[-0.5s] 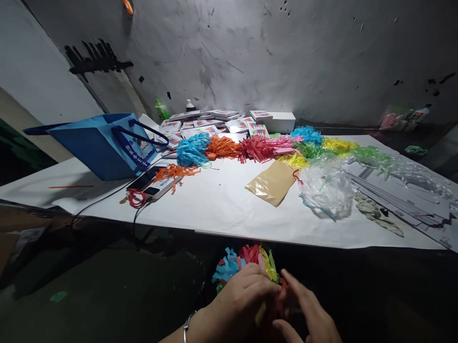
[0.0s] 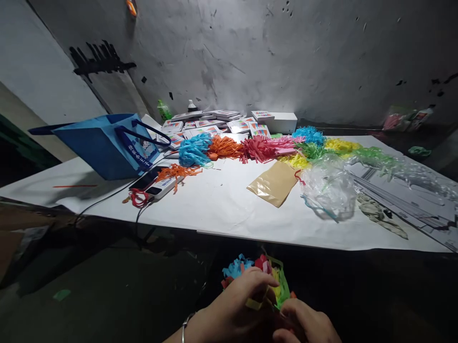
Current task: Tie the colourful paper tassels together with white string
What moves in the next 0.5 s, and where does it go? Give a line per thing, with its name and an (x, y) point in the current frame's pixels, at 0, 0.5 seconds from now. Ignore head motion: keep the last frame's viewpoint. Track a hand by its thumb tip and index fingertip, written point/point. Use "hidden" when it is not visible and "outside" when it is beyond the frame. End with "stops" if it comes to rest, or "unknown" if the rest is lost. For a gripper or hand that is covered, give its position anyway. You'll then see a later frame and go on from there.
left hand: (270, 312)/(276, 288) (276, 327)/(289, 289)

